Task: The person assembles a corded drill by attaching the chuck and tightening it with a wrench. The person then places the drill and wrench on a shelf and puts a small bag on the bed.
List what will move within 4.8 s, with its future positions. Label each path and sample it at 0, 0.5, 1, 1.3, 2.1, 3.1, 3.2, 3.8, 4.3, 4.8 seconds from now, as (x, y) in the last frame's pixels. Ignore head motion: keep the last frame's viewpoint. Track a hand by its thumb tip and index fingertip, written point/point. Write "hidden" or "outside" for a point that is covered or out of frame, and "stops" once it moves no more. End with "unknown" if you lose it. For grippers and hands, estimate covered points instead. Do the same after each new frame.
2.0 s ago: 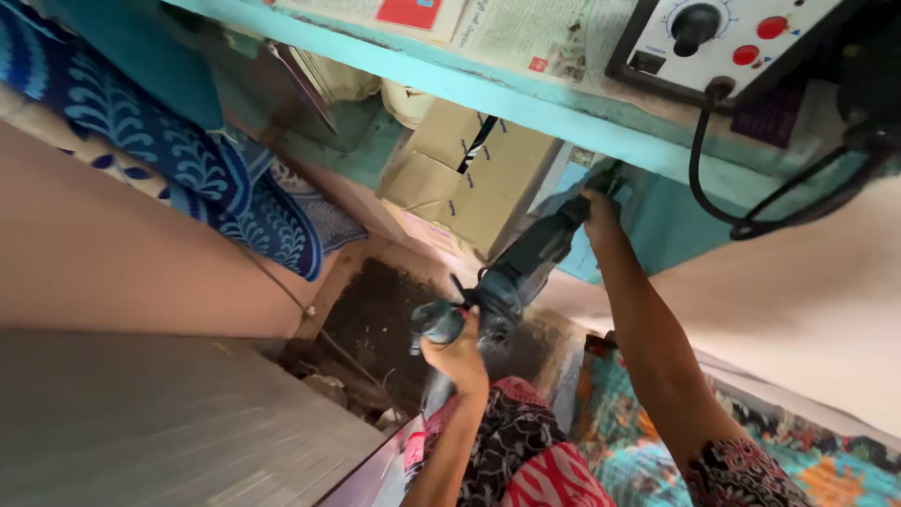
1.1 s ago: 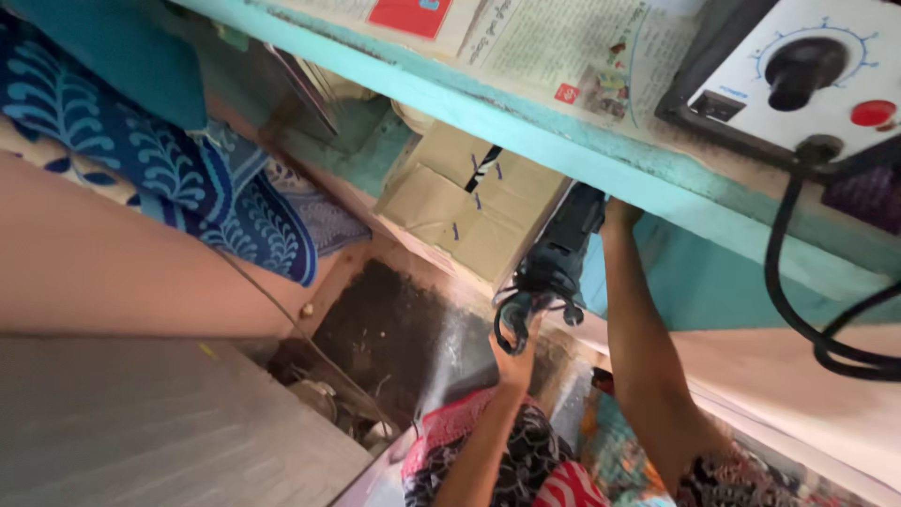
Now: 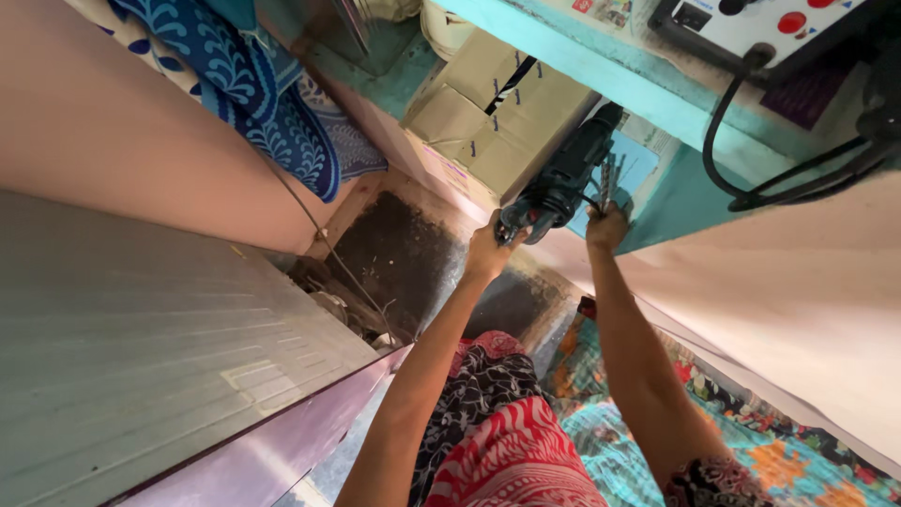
black corded drill: (563, 179) (562, 187) (550, 135) stops
bunch of metal drill bits: (608, 183) (629, 172) (569, 152) (539, 138) (422, 48) outside outside outside outside outside
left hand: (529, 232)/(509, 219) (522, 254)/(509, 228) (532, 210)/(521, 184) (525, 208)/(503, 180) (402, 122)/(402, 105) outside outside outside outside outside
right hand: (587, 199)/(599, 205) (607, 188)/(610, 188) (564, 155)/(562, 142) (526, 151)/(524, 130) (412, 68)/(403, 54) outside outside outside outside outside

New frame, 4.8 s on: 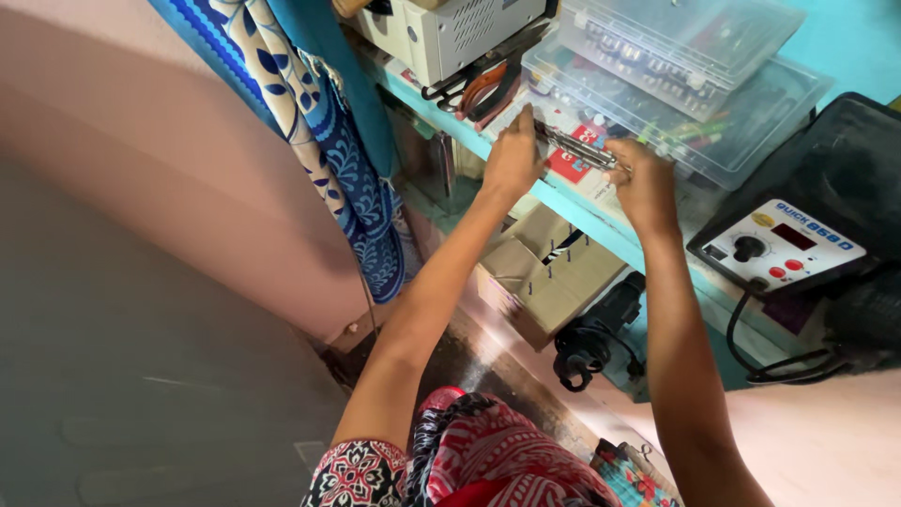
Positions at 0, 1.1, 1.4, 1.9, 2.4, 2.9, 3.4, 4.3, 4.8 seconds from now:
bunch of metal drill bits: (577, 148) (569, 148) (568, 146) (572, 146) (563, 138) (562, 135) (559, 136) (560, 151) (560, 151)
left hand: (536, 163)/(522, 103) (536, 147)/(528, 109) (535, 145)/(530, 116) (537, 143)/(537, 108) (549, 152)/(552, 113) (548, 156)/(552, 115) (547, 157)/(546, 113) (763, 224)/(782, 173) (750, 209)/(786, 195)
right hand: (611, 171)/(609, 143) (599, 183)/(597, 158) (595, 179)/(599, 160) (588, 171)/(600, 151) (568, 177)/(583, 136) (557, 180)/(578, 138) (569, 175)/(584, 132) (791, 228)/(834, 195) (804, 154)/(808, 124)

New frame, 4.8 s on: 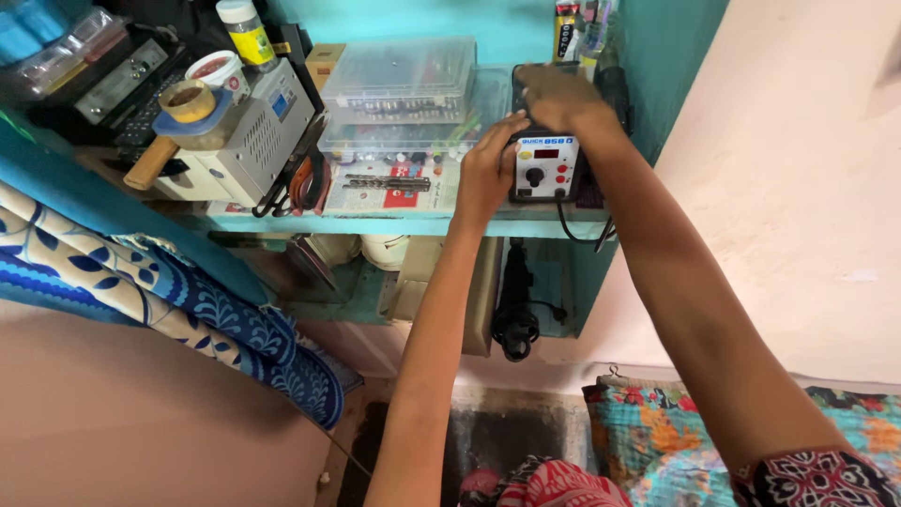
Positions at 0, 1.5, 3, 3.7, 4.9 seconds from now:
left hand: (513, 142)/(524, 121) (510, 141)/(519, 117) (508, 170)/(520, 132) (540, 130)/(530, 109) (564, 137)/(534, 100)
right hand: (530, 89)/(522, 69) (536, 83)/(511, 68) (560, 147)/(541, 130) (558, 135)/(555, 106) (567, 166)/(572, 113)

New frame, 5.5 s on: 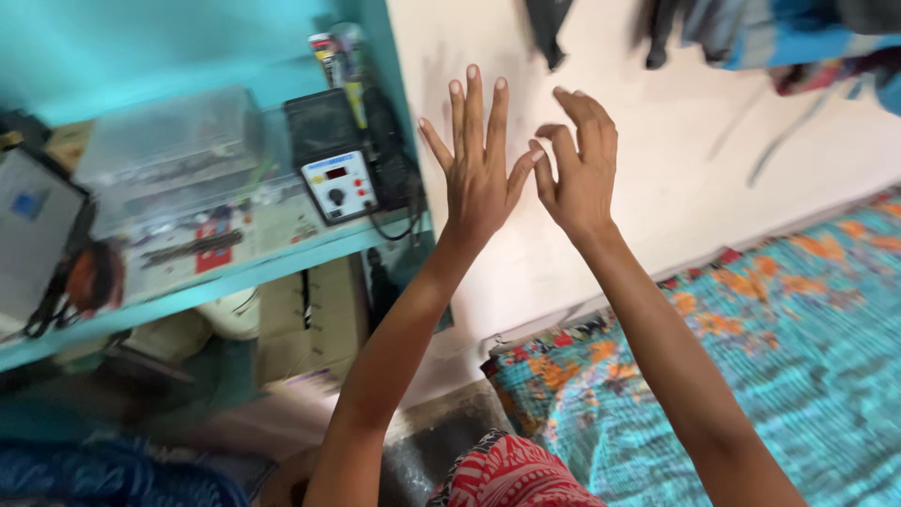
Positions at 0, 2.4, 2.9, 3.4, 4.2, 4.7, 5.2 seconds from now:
small red and black ETAR bag: hidden hidden hidden outside (320, 19) (190, 120) (196, 146)

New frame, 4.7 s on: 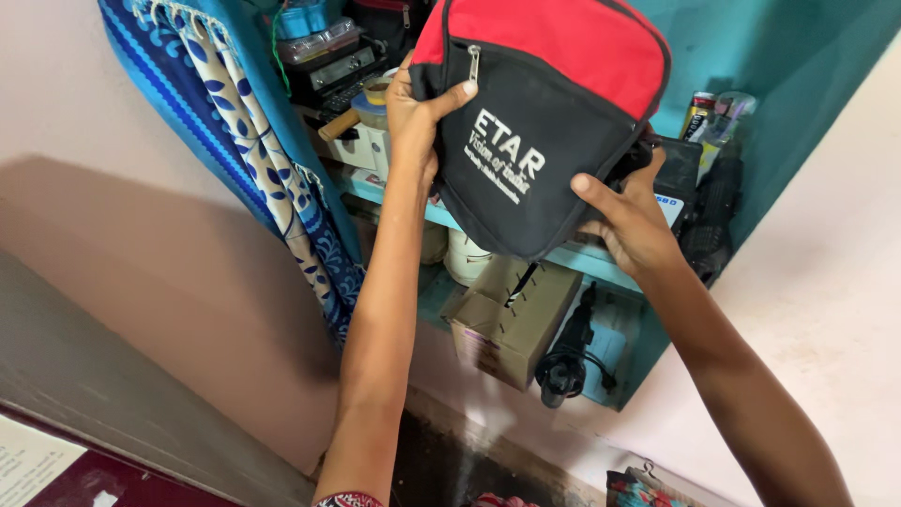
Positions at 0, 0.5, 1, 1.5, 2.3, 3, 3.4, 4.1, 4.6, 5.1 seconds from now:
small red and black ETAR bag: (535, 113) (527, 126) (502, 143) (484, 186) (514, 194) (525, 211) (508, 229) (469, 228) (463, 240) (473, 269)
left hand: (477, 90)/(453, 57) (375, 82)/(393, 53) (385, 134)/(401, 143) (396, 166)/(390, 146) (412, 27)/(409, 15) (397, 21)/(410, 13) (423, 75)/(420, 45) (413, 178)/(405, 128) (433, 221)/(420, 195) (443, 201)/(423, 195)
right hand: (581, 178)/(633, 134) (592, 166)/(630, 96) (580, 158)/(606, 91) (560, 194)/(581, 131) (573, 203)/(594, 137) (590, 184)/(633, 127) (564, 203)/(577, 158) (513, 166)/(535, 138) (521, 162)/(547, 126) (501, 207)/(500, 167)

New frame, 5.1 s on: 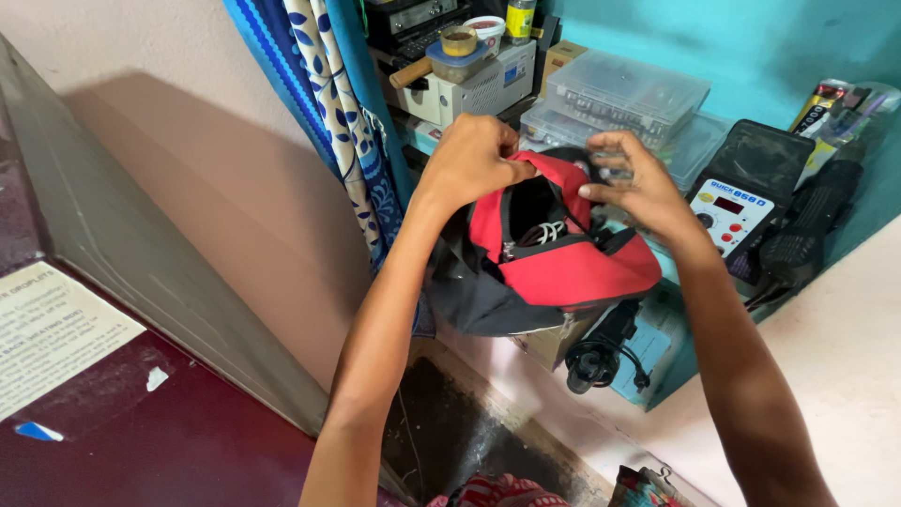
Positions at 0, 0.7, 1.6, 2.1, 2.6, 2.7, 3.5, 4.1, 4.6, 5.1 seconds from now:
small red and black ETAR bag: (542, 246) (551, 245) (602, 259) (612, 318) (731, 392) (774, 432) outside outside outside outside
left hand: (527, 169)/(506, 160) (544, 163)/(517, 163) (614, 183)/(583, 180) (649, 225)/(650, 216) (791, 370)/(762, 323) (846, 424)/(807, 363) outside outside outside outside
right hand: (584, 186)/(594, 141) (553, 250)/(543, 210) (603, 226)/(613, 221) (657, 228)/(668, 228) (843, 332)/(846, 344) outside outside outside outside outside

